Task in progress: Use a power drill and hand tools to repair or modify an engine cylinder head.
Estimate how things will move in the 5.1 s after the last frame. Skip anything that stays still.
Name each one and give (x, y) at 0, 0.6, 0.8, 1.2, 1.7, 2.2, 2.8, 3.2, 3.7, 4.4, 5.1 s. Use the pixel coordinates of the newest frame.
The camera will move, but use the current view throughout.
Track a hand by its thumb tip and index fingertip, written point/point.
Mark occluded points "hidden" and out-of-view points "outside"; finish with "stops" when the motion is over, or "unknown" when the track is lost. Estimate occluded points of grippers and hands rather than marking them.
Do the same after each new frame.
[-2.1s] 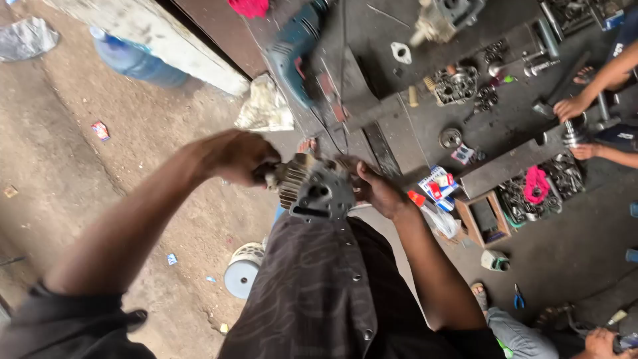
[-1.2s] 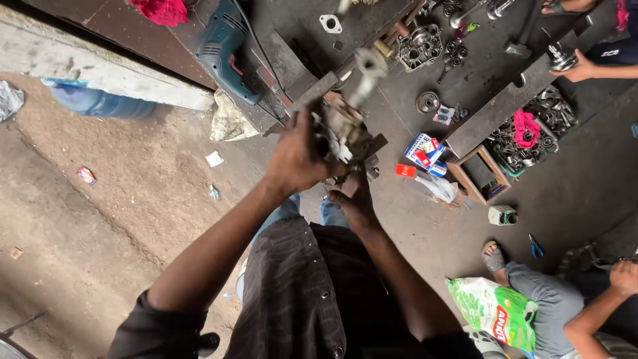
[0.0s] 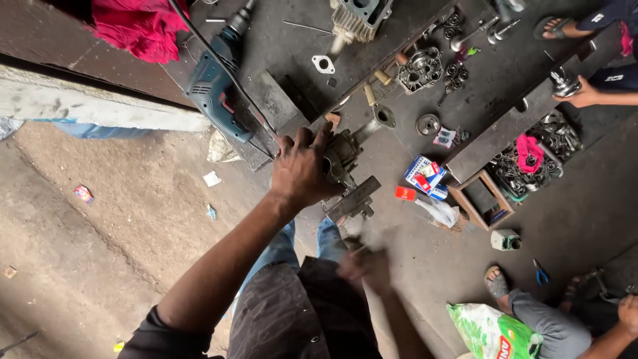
finned metal cylinder head: (339, 157) (341, 150) (346, 147) (347, 145) (348, 149) (345, 148) (340, 143) (337, 147) (339, 145) stops
steel vise handle rod: (357, 237) (386, 199) (387, 194) (390, 182) (391, 182) (383, 184) (381, 175) (376, 189) (385, 202) (379, 172) (360, 183)
left hand: (339, 194)/(326, 120) (341, 189)/(329, 110) (340, 188)/(330, 109) (342, 187)/(329, 111) (342, 187)/(329, 113) (341, 191)/(328, 115) (337, 187)/(327, 114) (338, 189)/(324, 116) (340, 186)/(328, 114) (340, 183)/(326, 110) (336, 179)/(325, 106)
right hand: (378, 222)/(358, 226) (429, 195)/(403, 192) (392, 184)/(380, 182) (410, 179)/(396, 166) (417, 172)/(409, 157) (423, 169)/(395, 157) (407, 169)/(392, 157) (417, 186)/(384, 173) (408, 203)/(378, 201) (405, 158)/(388, 146) (372, 174)/(369, 167)

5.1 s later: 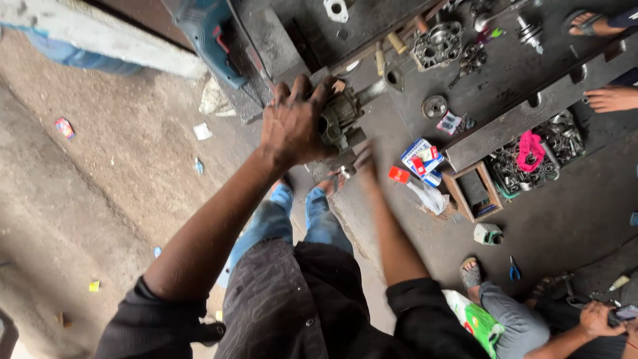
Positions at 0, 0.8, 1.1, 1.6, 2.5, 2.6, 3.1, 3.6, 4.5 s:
finned metal cylinder head: (338, 117) (337, 128) (336, 129) (338, 122) (338, 116) (335, 118) (295, 127) stops
steel vise handle rod: (351, 168) (311, 190) (333, 195) (357, 180) (379, 148) (362, 145) stops
left hand: (328, 156)/(328, 75) (330, 170)/(328, 87) (328, 173)/(327, 90) (329, 163)/(330, 83) (336, 155)/(325, 87) (329, 144)/(321, 113) (323, 142)/(335, 124) (330, 156)/(339, 146) (285, 29)/(296, 17)
right hand: (365, 160)/(363, 152) (315, 196)/(303, 190) (337, 212)/(324, 187) (364, 165)/(376, 169) (405, 120)/(426, 122) (386, 137)/(409, 130) (347, 175)/(361, 165) (356, 177)/(368, 172) (321, 155)/(326, 155)

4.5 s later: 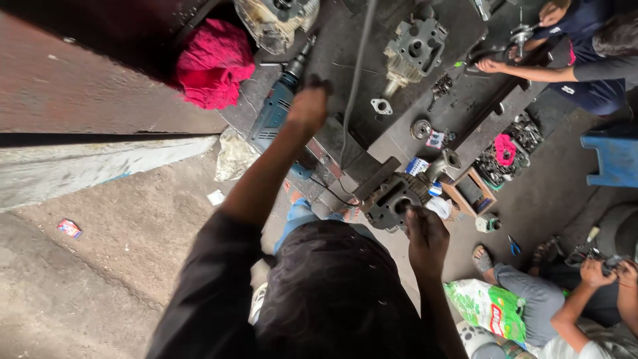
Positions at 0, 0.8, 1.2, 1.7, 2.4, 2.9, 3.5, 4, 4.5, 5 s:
teal corded power drill: (276, 112) (280, 105) (280, 178) (372, 286) (370, 295) (369, 293) (373, 291) (379, 293) (378, 296) (376, 291)
left hand: (322, 105)/(328, 92) (293, 126)/(261, 96) (297, 188)/(255, 165) (360, 302)/(324, 267) (360, 327)/(333, 277) (360, 323)/(332, 277) (365, 324)/(329, 278) (365, 319)/(331, 276) (366, 321)/(330, 278) (365, 315)/(332, 273)
right hand: (411, 215)/(409, 211) (416, 220)/(417, 217) (381, 222)/(382, 208) (360, 218)/(350, 225) (359, 228)/(346, 238) (361, 226)/(348, 236) (363, 225)/(347, 234) (366, 222)/(347, 231) (372, 228)/(344, 238) (373, 223)/(347, 238)

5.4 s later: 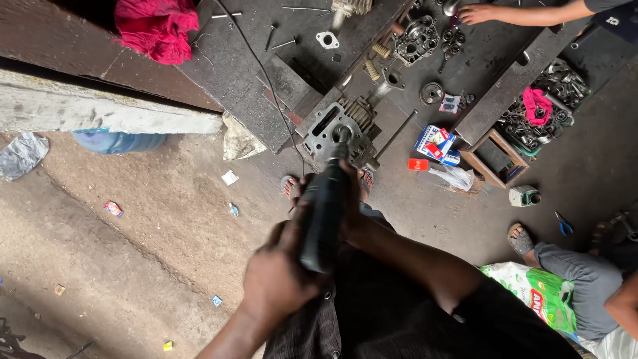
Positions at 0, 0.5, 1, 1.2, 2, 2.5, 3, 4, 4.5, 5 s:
teal corded power drill: (324, 217) (345, 142) (253, 177) (272, 208) (333, 215) (280, 219) (284, 213) (280, 211) stops
left hand: (329, 262)/(300, 197) (388, 159)/(357, 138) (238, 174)/(241, 177) (264, 221)/(261, 215) (325, 257)/(334, 204) (294, 252)/(269, 209) (295, 243)/(275, 207) (288, 240)/(275, 206) (292, 238)/(277, 207) (290, 242)/(267, 205)
right hand: (345, 161)/(309, 182) (367, 139)/(331, 140) (299, 139)/(273, 165) (305, 169)/(292, 185) (368, 189)/(366, 196) (287, 234)/(285, 195) (284, 218)/(291, 191) (281, 213)/(291, 192) (280, 210)/(291, 189) (280, 216)/(287, 187)

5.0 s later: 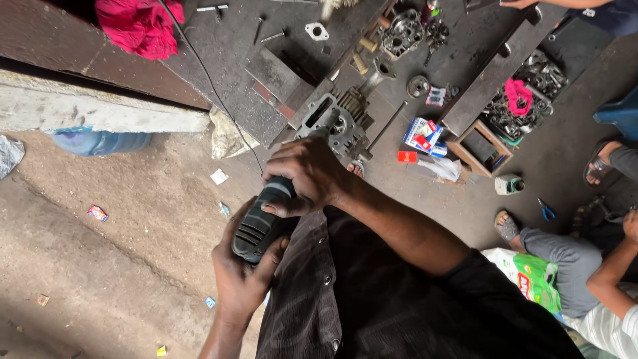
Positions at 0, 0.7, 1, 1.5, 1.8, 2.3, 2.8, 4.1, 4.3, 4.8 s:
teal corded power drill: (270, 209) (272, 216) (275, 215) (279, 228) (274, 228) (279, 212) (278, 214) (285, 217) (290, 212) (313, 214)
left hand: (282, 242)/(258, 205) (283, 243)/(259, 210) (285, 243)/(263, 211) (282, 253)/(272, 225) (283, 260)/(261, 221) (286, 240)/(262, 206) (289, 245)/(261, 211) (290, 243)/(260, 210) (297, 240)/(267, 206) (317, 248)/(302, 194)
right hand: (271, 215)/(277, 186) (274, 217)/(279, 193) (277, 217)/(280, 191) (281, 220)/(289, 206) (280, 235)/(281, 201) (283, 223)/(280, 188) (281, 224)/(279, 193) (289, 224)/(281, 194) (293, 217)/(285, 187) (326, 209)/(307, 183)

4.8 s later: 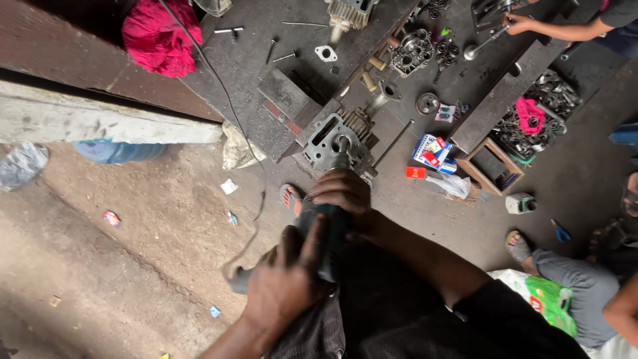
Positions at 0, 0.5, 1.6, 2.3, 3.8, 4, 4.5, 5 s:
teal corded power drill: (324, 231) (283, 178) (258, 184) (347, 180) (283, 261) (286, 257) (288, 257) (291, 250)
left hand: (326, 266)/(314, 211) (387, 159)/(374, 132) (277, 197)/(265, 174) (338, 210)/(331, 179) (297, 298)/(256, 256) (299, 292)/(261, 255) (300, 287)/(264, 254) (303, 285)/(272, 245)
right hand: (336, 228)/(319, 200) (369, 149)/(354, 136) (289, 155)/(286, 160) (344, 165)/(329, 152) (280, 259)/(274, 231) (284, 252)/(281, 233) (283, 242)/(279, 229) (289, 233)/(287, 223)

